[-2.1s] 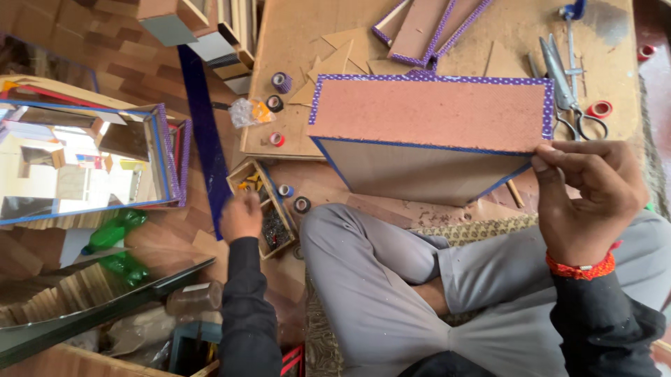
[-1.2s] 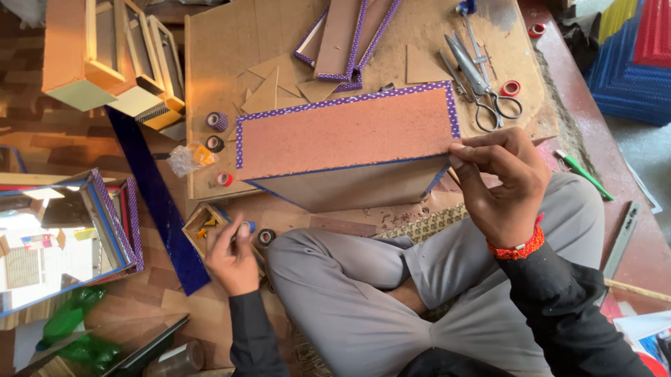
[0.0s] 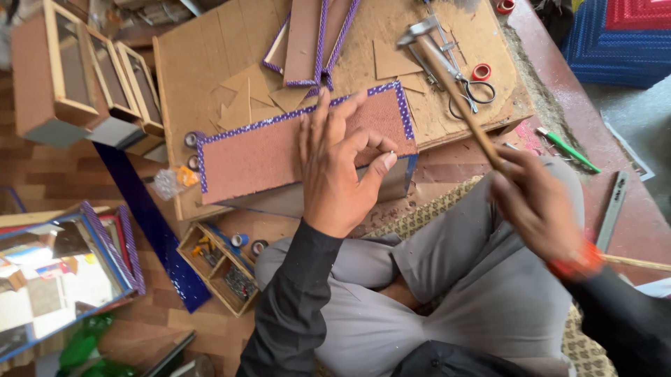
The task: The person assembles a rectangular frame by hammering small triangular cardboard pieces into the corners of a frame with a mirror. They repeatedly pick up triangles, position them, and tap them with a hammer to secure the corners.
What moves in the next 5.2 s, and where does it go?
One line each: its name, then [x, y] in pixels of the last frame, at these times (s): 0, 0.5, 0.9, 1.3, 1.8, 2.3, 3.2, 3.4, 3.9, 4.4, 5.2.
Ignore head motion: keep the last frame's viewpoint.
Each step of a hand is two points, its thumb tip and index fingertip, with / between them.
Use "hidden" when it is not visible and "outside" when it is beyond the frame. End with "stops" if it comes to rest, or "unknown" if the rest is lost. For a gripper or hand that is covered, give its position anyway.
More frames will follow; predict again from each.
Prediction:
mirror frame with blue and purple taped edges: [299, 168] [299, 168] [299, 169] [299, 167] [302, 168] [309, 164] [345, 146] [348, 145] [307, 166] [300, 176] [286, 181]
wooden-handled hammer: [461, 105] [489, 173] [491, 169] [481, 172] [517, 175] [386, 64] [430, 43] [430, 43] [326, 165] [334, 194] [354, 129]
left hand: [392, 157]/[387, 154] [396, 160]/[388, 153] [397, 160]/[388, 154] [369, 153]/[388, 135] [367, 155]/[387, 128] [227, 221]/[212, 209] [206, 254]/[204, 254] [205, 226]/[200, 221] [232, 201]/[229, 197] [232, 208]/[227, 201] [217, 216]/[205, 188]
right hand: [495, 180]/[494, 153] [582, 236]/[561, 190] [602, 230]/[573, 192] [602, 227]/[578, 201] [572, 243]/[545, 201] [423, 168]/[420, 150] [444, 147]/[447, 140] [447, 148]/[450, 141] [399, 211]/[374, 188] [395, 235]/[358, 207] [397, 174]/[375, 156]

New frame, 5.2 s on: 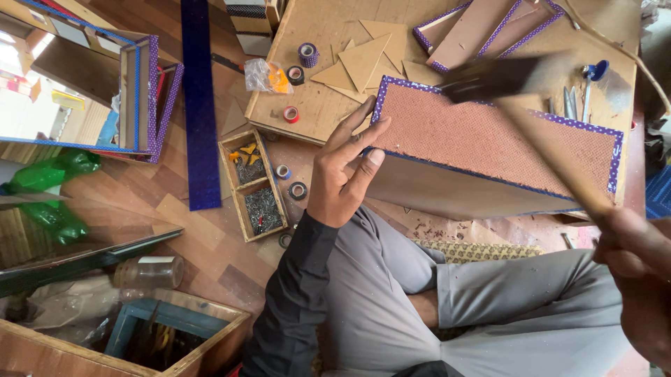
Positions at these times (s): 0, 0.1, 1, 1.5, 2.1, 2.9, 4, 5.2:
mirror frame with blue and purple taped edges: [488, 162] [487, 163] [492, 165] [482, 166] [492, 170] [493, 176] [493, 171] [408, 187]
wooden-handled hammer: [550, 155] [508, 157] [479, 186] [533, 126] [541, 125] [565, 204] [565, 219] [464, 371]
left hand: [381, 150]/[387, 117] [381, 150]/[386, 118] [382, 146]/[389, 118] [276, 185]/[273, 180] [272, 185]/[263, 190] [477, 182]/[470, 171] [464, 171]/[481, 146] [459, 212]/[437, 189]
right hand: [578, 218]/[565, 191] [584, 217]/[566, 201] [562, 258]/[528, 204] [543, 210]/[546, 189] [544, 207]/[545, 187] [600, 289]/[608, 238] [597, 304]/[594, 251] [543, 278]/[541, 263]

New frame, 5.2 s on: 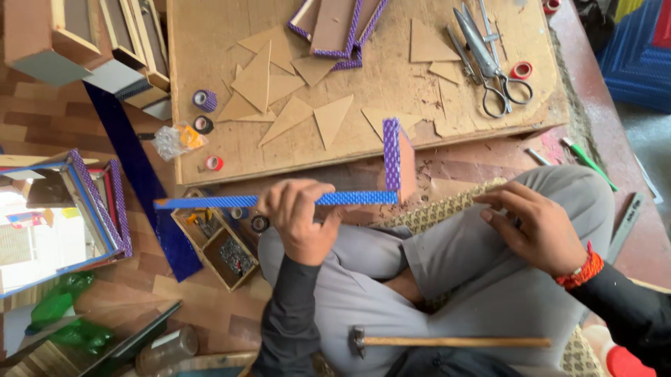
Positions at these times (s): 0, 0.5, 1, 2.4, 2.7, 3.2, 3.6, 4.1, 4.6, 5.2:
mirror frame with blue and purple taped edges: [299, 200] [309, 217] [321, 212] [306, 206] [297, 204] [296, 203] [300, 202] [306, 200] [303, 201] [296, 207]
wooden-handled hammer: [449, 341] [449, 341] [449, 341] [449, 341] [449, 341] [449, 341] [449, 341] [449, 341] [449, 341] [451, 302]
triangular cardboard piece: [380, 119] [380, 119] [380, 119] [403, 182] [387, 172] [385, 172] [385, 175] [388, 172] stops
triangular cardboard piece: [332, 118] [332, 118] [348, 89] [362, 108] stops
left hand: [358, 200]/[330, 188] [350, 217]/[342, 194] [373, 204]/[365, 176] [379, 203]/[369, 181] [363, 200]/[354, 176] [359, 197]/[353, 172] [216, 234]/[212, 231] [235, 247]/[232, 248] [370, 202]/[366, 196] [396, 195]/[388, 192]
right hand: [487, 217]/[481, 203] [381, 122]/[373, 104] [353, 97]/[347, 79] [406, 168]/[418, 134] [400, 199]/[400, 180] [408, 198]/[392, 181] [403, 198]/[392, 185] [403, 197]/[392, 184] [400, 199]/[394, 186] [491, 330]/[472, 298]

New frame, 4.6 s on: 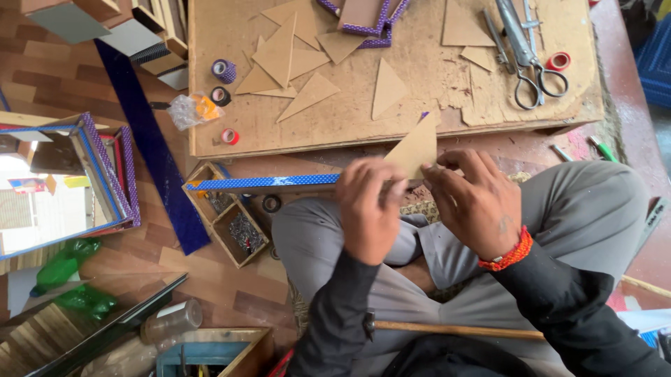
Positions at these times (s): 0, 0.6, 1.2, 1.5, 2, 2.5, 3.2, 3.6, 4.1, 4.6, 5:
wooden-handled hammer: [456, 330] [466, 291] [486, 219] [496, 224] [533, 247] [497, 222] [485, 209] [487, 209] [483, 208] [456, 209] [493, 210]
left hand: [399, 183]/[395, 177] [423, 179]/[415, 175] [425, 179]/[414, 174] [406, 174]/[414, 168] [404, 176]/[406, 162] [407, 177]/[408, 162] [251, 221]/[245, 217] [240, 220]/[235, 224] [374, 183]/[369, 182] [389, 179]/[378, 177] [388, 180]/[374, 161]
right hand: [429, 182]/[424, 168] [505, 322]/[489, 289] [538, 269]/[523, 229] [552, 270]/[539, 235] [561, 262]/[541, 233] [554, 270]/[528, 231] [523, 258]/[508, 217] [522, 256]/[507, 215] [518, 256]/[504, 215] [512, 261]/[486, 224] [524, 249]/[513, 222]

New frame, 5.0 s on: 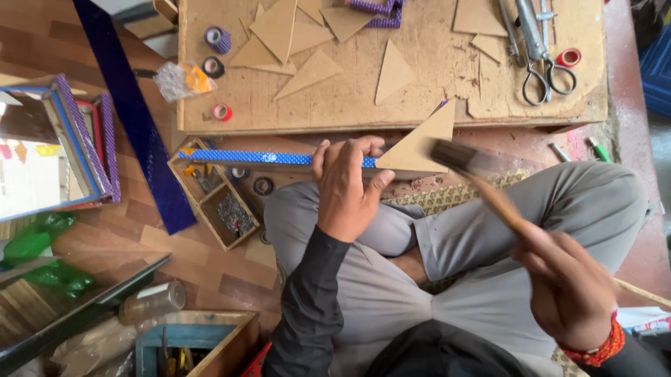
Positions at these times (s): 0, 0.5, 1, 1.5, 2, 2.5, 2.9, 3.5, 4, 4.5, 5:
wooden-handled hammer: [498, 204] [452, 207] [471, 202] [486, 199] [493, 201] [501, 199] [547, 175] [526, 163] [534, 172] [540, 166] [523, 163]
triangular cardboard piece: [425, 146] [427, 147] [427, 148] [427, 148] [427, 148] [440, 147] [438, 153] [432, 158] [429, 148] stops
left hand: [391, 167]/[379, 146] [378, 166]/[371, 148] [304, 168]/[284, 162] [242, 200]/[240, 199] [225, 195]/[221, 196] [429, 123]/[433, 112] [441, 125]/[435, 119] [440, 132]/[433, 123] [450, 143]/[419, 137] [455, 140]/[423, 133] [448, 150]/[423, 135]
right hand: [525, 245]/[518, 217] [516, 254]/[493, 224] [519, 253]/[495, 209] [523, 251]/[508, 208] [524, 253]/[512, 208] [527, 245]/[522, 203] [563, 226]/[565, 182] [566, 224]/[554, 177] [574, 225]/[568, 184] [576, 222]/[574, 181] [559, 224]/[552, 184]

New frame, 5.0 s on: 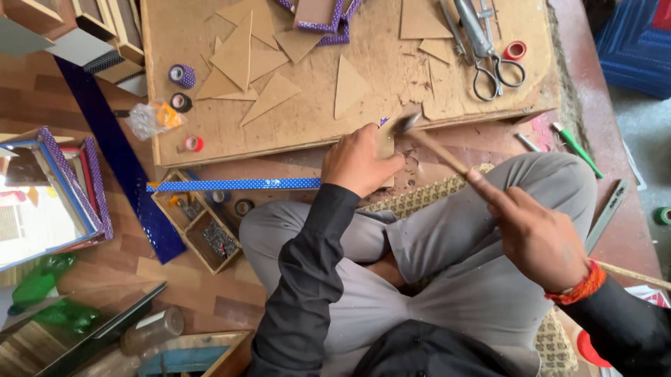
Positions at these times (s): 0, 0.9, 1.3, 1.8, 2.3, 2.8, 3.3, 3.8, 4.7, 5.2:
mirror frame with blue and purple taped edges: [278, 184] [273, 221] [368, 176] [339, 110] [336, 132] [355, 140] [292, 155] [302, 167] [297, 181] [299, 182]
wooden-handled hammer: [456, 165] [432, 327] [432, 327] [432, 327] [432, 327] [432, 327] hidden hidden hidden hidden
triangular cardboard piece: [385, 152] hidden hidden [318, 183] [340, 165] [351, 160] [311, 173] [319, 174] hidden hidden
triangular cardboard piece: [235, 54] [235, 54] [235, 54] [235, 54] [235, 54] [235, 54] [235, 54] [235, 54] [249, 60] [243, 65]
left hand: [399, 157]/[376, 144] [171, 236]/[175, 216] outside/[131, 329] [218, 222]/[211, 216] [224, 195]/[215, 184] [252, 170]/[245, 166] [240, 194]/[234, 191] [196, 201]/[194, 203] [238, 186]/[235, 186] [241, 189]/[238, 189]
right hand: [507, 218]/[490, 182] [450, 274]/[429, 269] [492, 129]/[461, 124] [411, 145]/[414, 119] [380, 140]/[382, 119] [422, 156]/[421, 136] [309, 158]/[303, 141] [306, 136]/[304, 140] [257, 103]/[259, 86] [215, 66]/[212, 41]

